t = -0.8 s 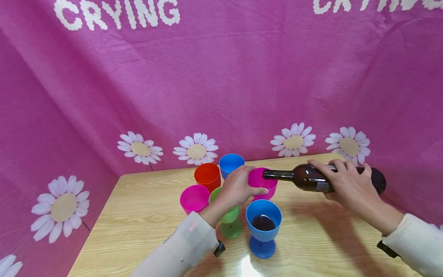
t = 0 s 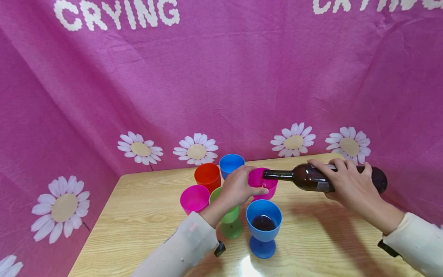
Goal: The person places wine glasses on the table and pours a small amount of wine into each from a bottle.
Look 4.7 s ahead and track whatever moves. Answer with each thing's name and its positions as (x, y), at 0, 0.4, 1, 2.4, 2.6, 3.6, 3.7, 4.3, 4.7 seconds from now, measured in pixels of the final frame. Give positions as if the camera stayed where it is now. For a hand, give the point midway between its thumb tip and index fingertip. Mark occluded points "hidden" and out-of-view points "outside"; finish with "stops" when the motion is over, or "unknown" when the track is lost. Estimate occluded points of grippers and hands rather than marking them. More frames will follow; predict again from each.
dark green glass wine bottle: (325, 178) (325, 178) (325, 178) (325, 178) (325, 178) (323, 183) (323, 183) (316, 186) (310, 183)
right hand: (315, 176) (315, 176) (315, 176) (315, 176) (315, 176) (314, 178) (314, 179) (308, 182) (304, 181)

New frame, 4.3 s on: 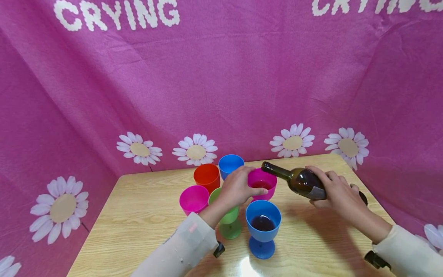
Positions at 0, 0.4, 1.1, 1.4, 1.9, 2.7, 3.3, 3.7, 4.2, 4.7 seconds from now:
dark green glass wine bottle: (315, 186) (309, 183) (302, 181) (301, 181) (302, 185) (305, 188) stops
left hand: (262, 177) (261, 177) (262, 177) (261, 178) (262, 178) (262, 177) (261, 177) (260, 172) (242, 176) (228, 190)
right hand: (307, 183) (303, 181) (299, 174) (299, 173) (299, 177) (302, 181) stops

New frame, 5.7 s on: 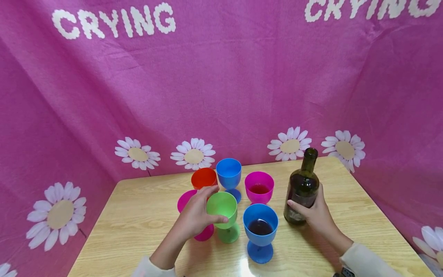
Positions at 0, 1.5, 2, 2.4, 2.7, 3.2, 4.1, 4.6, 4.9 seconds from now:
dark green glass wine bottle: (302, 191) (297, 189) (292, 192) (290, 193) (289, 192) (288, 190) stops
right hand: (299, 185) (292, 185) (287, 190) (284, 190) (283, 190) (283, 187) stops

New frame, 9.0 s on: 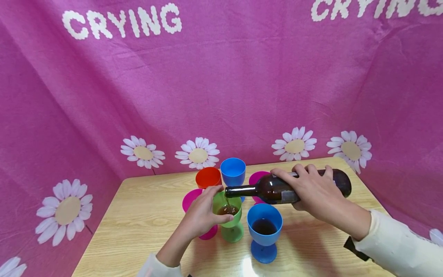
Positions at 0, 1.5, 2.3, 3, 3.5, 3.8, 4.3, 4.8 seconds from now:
dark green glass wine bottle: (289, 188) (297, 181) (305, 184) (306, 189) stops
left hand: (232, 199) (232, 198) (231, 198) (231, 198) (232, 199) (229, 195) (209, 189) (205, 192)
right hand: (282, 186) (292, 178) (302, 178) (303, 182) stops

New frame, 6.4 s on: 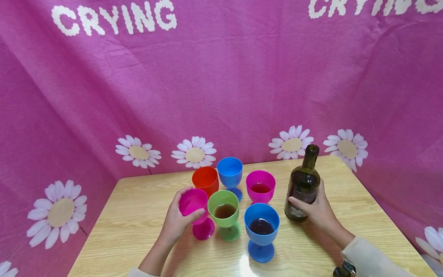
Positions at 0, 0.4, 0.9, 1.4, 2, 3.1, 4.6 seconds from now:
dark green glass wine bottle: (303, 187) (300, 186) (297, 180) (283, 175) (269, 179) (255, 181) (253, 183)
right hand: (300, 181) (296, 181) (293, 177) (279, 176) (266, 179) (252, 181) (250, 182)

